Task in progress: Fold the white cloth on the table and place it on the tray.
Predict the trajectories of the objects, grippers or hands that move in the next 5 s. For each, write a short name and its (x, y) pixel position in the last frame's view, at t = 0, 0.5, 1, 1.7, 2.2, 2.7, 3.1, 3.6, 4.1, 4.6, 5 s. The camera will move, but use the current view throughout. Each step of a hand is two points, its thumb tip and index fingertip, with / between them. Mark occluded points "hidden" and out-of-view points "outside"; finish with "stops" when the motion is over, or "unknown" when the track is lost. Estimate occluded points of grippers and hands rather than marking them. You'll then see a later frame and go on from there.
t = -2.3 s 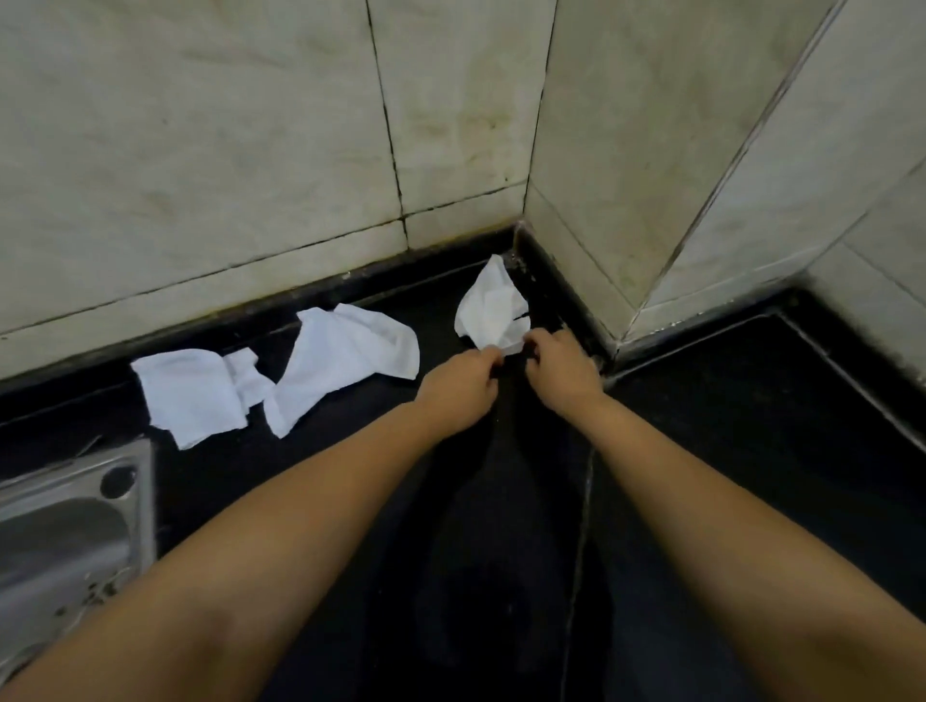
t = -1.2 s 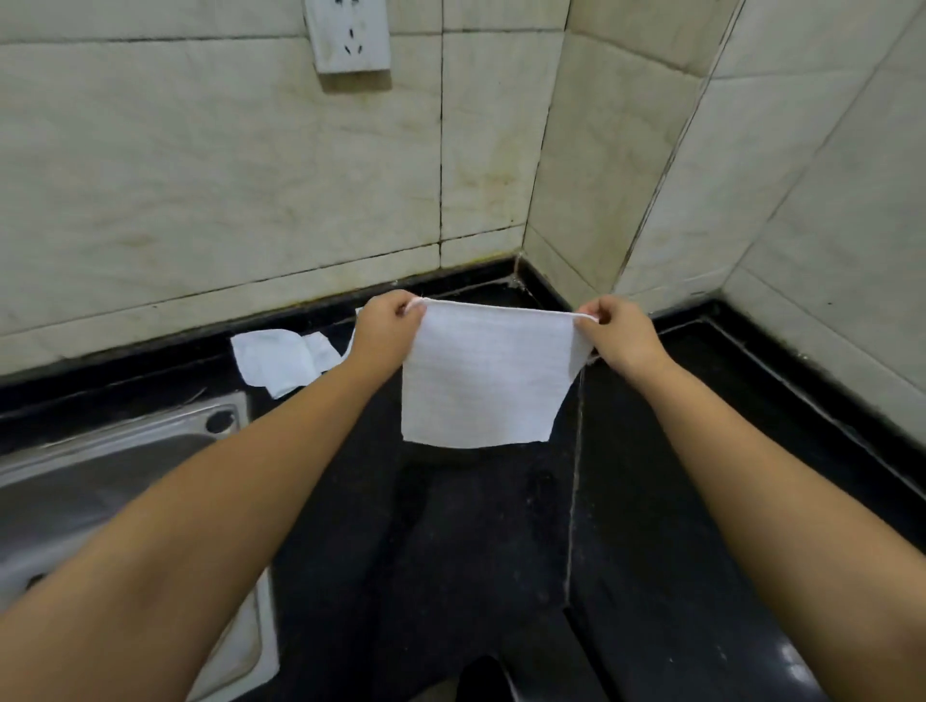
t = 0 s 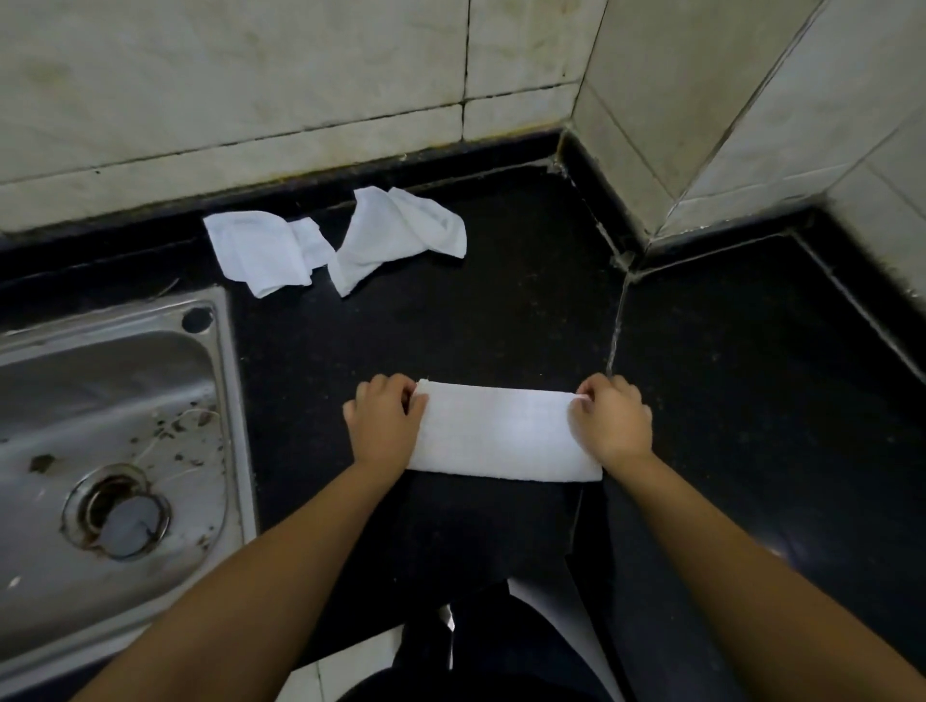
white cloth: (502, 433) (498, 448) (474, 297) (478, 433) (475, 414) (479, 396) (604, 514) outside hidden hidden hidden
left hand: (421, 388)/(411, 383) (417, 442)/(389, 412) (434, 250)/(433, 255) (446, 431)/(451, 438) (438, 375)/(425, 363) (445, 384)/(440, 380) (574, 476)/(577, 481) outside unknown
right hand: (586, 396)/(582, 391) (422, 397)/(421, 385) (520, 226)/(516, 225) (521, 436)/(517, 435) (510, 372)/(522, 358) (509, 391)/(510, 383) (646, 528)/(635, 501) outside unknown

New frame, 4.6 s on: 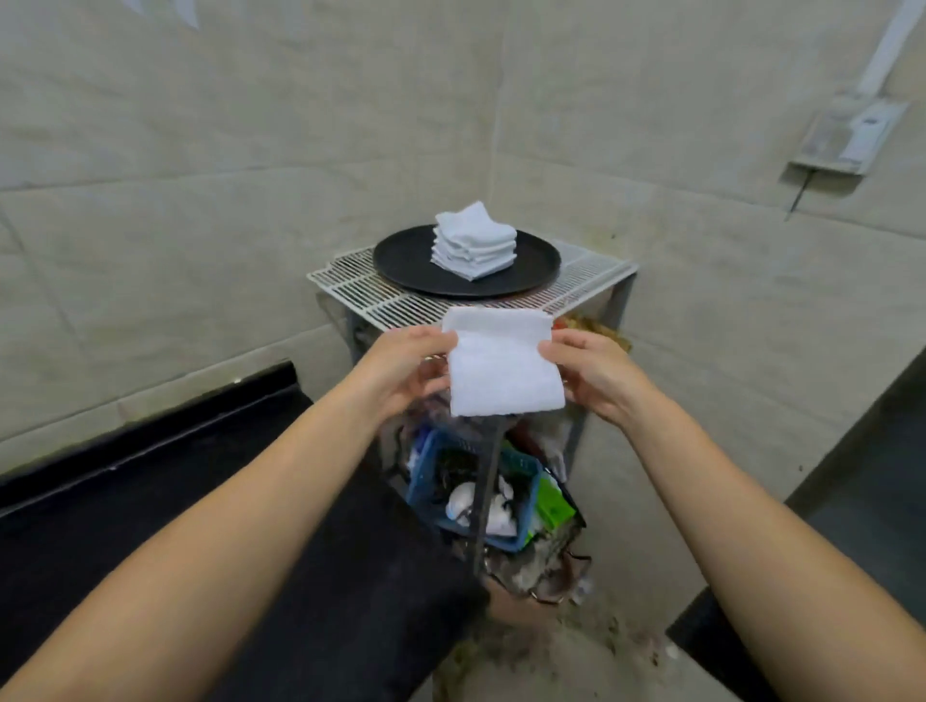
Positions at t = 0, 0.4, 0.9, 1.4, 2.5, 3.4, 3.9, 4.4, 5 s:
white cloth: (502, 362) (495, 215) (478, 225) (472, 222) hidden hidden hidden hidden hidden
left hand: (458, 339)/(458, 336) (460, 206)/(462, 208) (450, 224)/(449, 226) (396, 240)/(401, 246) unknown
right hand: (536, 347)/(531, 345) (513, 205)/(514, 202) (486, 222)/(486, 217) (461, 196)/(453, 189) unknown

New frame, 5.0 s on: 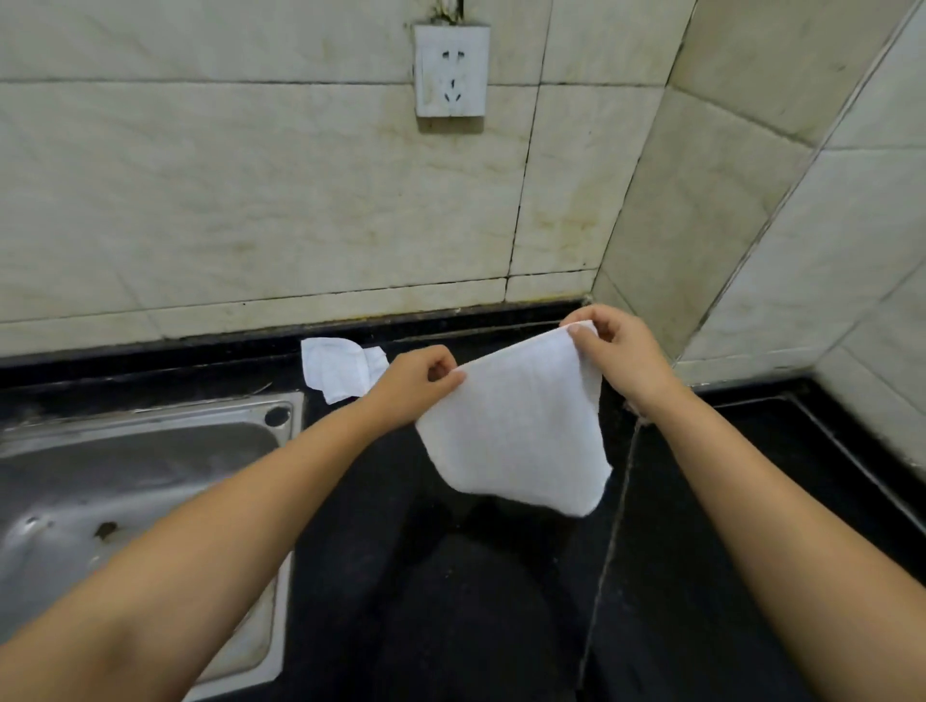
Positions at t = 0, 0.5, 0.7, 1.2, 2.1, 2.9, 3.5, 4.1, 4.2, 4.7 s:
white cloth: (518, 423) (481, 482) (484, 531) (486, 514) (479, 506) (465, 510) (443, 398) (454, 487) stops
left hand: (463, 373)/(456, 381) (422, 516)/(428, 520) (423, 565)/(426, 568) (420, 476)/(423, 469) (416, 497)/(409, 503) (414, 504)/(398, 491) (425, 424)/(422, 427) (425, 460)/(424, 454) (423, 459)/(423, 451) (435, 501)/(424, 521)
right hand: (572, 325)/(559, 331) (566, 491)/(563, 494) (565, 557)/(565, 563) (551, 477)/(546, 478) (431, 446)/(429, 444) (408, 454)/(408, 451) (484, 403)/(480, 399) (480, 453)/(478, 453) (479, 449)/(479, 448) (479, 476)/(491, 477)

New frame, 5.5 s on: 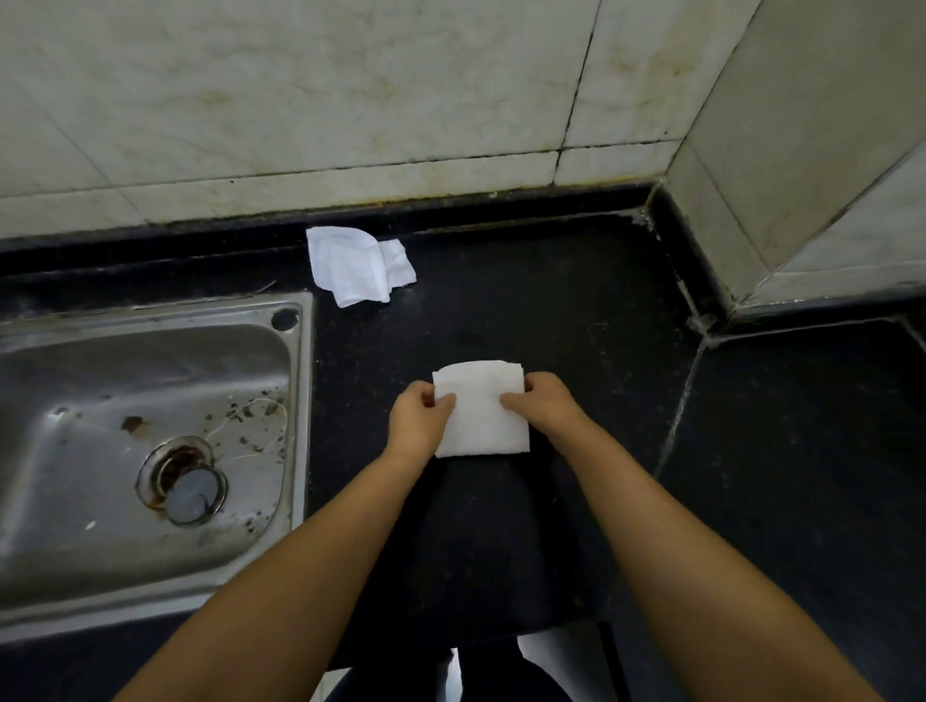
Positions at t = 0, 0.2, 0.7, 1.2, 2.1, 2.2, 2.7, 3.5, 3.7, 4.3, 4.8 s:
white cloth: (479, 408) (508, 415) outside hidden hidden hidden hidden hidden hidden hidden hidden
left hand: (449, 393)/(444, 398) (472, 398)/(470, 380) outside unknown
right hand: (504, 398)/(505, 392) (533, 405)/(530, 389) outside unknown

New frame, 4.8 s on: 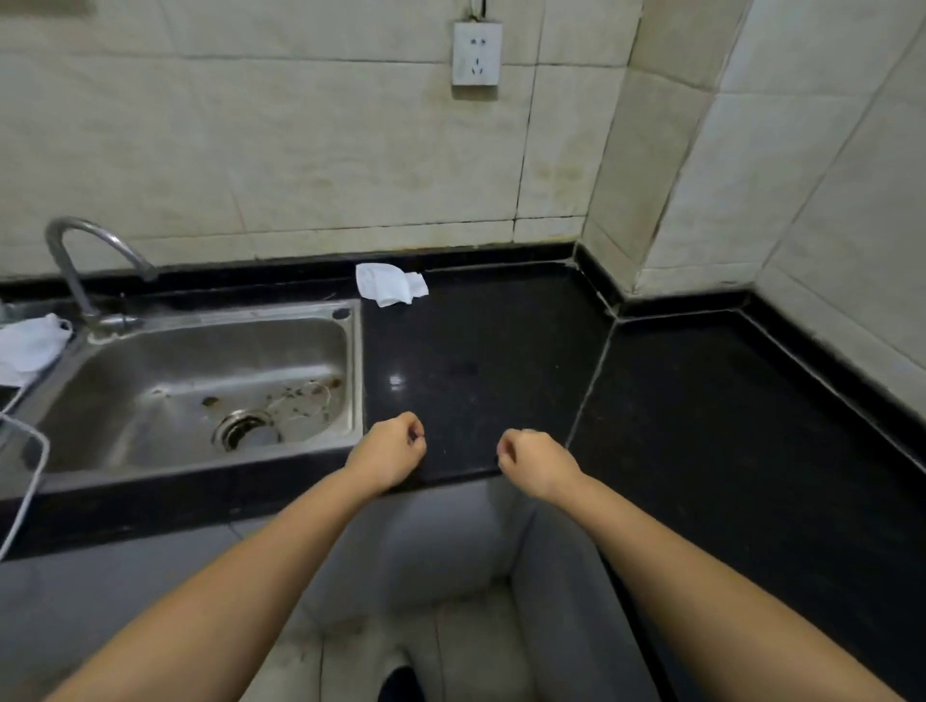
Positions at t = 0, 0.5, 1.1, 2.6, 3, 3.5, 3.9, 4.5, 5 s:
white cloth: (389, 284) (389, 284) (388, 275) (483, 390) (480, 390) (474, 397) (484, 321) (466, 346) (470, 364)
left hand: (419, 439)/(421, 440) (384, 317)/(385, 316) (391, 292)/(388, 298) (430, 390)/(420, 404) (433, 365)/(421, 366) (431, 398)/(406, 385) (448, 295)/(445, 299) (453, 378)/(448, 378) (452, 342)/(446, 343)
right hand: (506, 450)/(504, 456) (437, 328)/(436, 332) (407, 281)/(406, 284) (544, 389)/(542, 394) (533, 365)/(528, 358) (429, 364)/(427, 363) (481, 272)/(471, 270) (499, 374)/(496, 366) (495, 347)/(494, 346)

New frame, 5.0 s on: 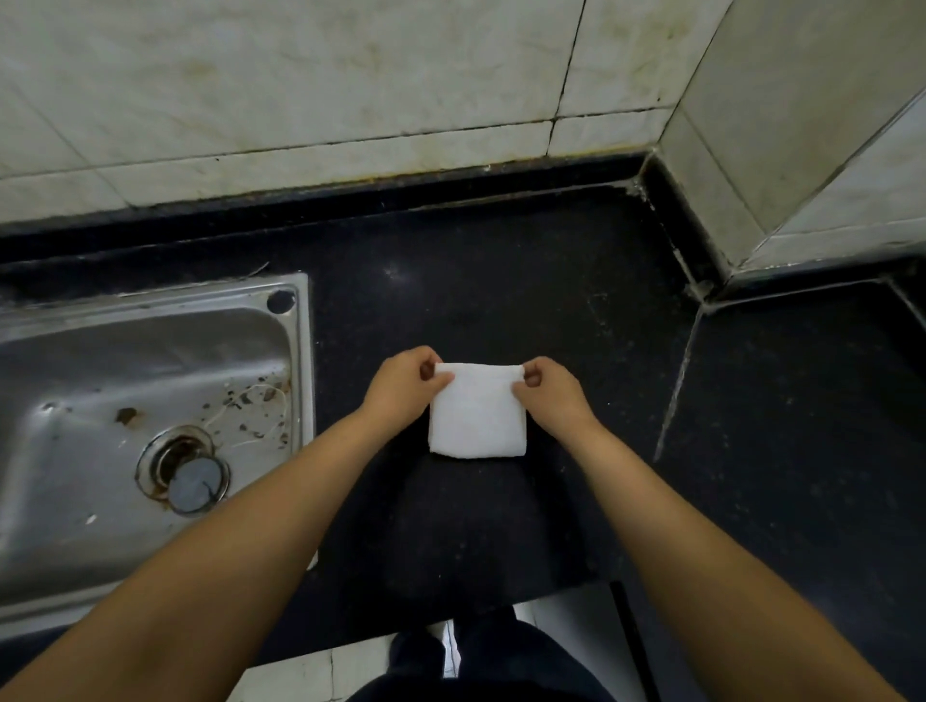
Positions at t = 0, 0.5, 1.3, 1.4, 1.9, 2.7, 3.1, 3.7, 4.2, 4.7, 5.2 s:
white cloth: (477, 410) (474, 409) (559, 569) (620, 695) hidden hidden hidden hidden hidden hidden hidden
left hand: (449, 372)/(440, 376) (446, 391)/(416, 387) (533, 511)/(545, 510) (597, 599)/(602, 606) unknown
right hand: (517, 382)/(515, 376) (501, 381)/(523, 371) (611, 552)/(601, 529) (685, 676)/(670, 641) unknown

